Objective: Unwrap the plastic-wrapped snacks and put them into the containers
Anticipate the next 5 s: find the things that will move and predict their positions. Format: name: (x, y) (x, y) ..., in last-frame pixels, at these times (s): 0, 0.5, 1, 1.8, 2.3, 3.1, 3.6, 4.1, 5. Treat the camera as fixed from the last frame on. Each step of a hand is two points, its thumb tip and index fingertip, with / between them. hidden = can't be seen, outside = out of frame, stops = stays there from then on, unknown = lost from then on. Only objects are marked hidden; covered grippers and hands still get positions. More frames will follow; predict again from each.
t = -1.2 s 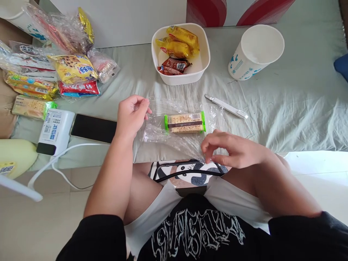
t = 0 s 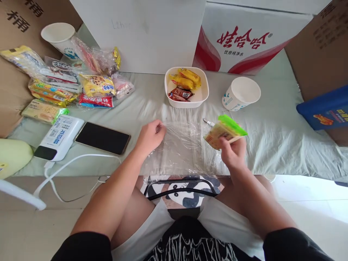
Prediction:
green-ended cracker packet: (224, 133) (178, 84) (181, 81) (187, 89) stops
clear plastic wrap sheet: (179, 151) (184, 152) (180, 148) (177, 150) (164, 182) (187, 139) (186, 142) (191, 140) (193, 134)
left hand: (164, 127)/(163, 133) (165, 128)/(163, 134) (163, 130)/(161, 136) (172, 142)/(167, 146) (141, 199)/(140, 184) (169, 123)/(160, 115) (166, 126)/(163, 126) (159, 117)/(154, 118) (154, 128)/(156, 113)
right hand: (217, 136)/(215, 135) (180, 90)/(182, 79) (178, 88)/(181, 80) (189, 95)/(187, 96) (187, 166)/(184, 128) (210, 135)/(215, 137) (212, 132)/(214, 132) (230, 129)/(234, 134) (253, 132)/(247, 125)

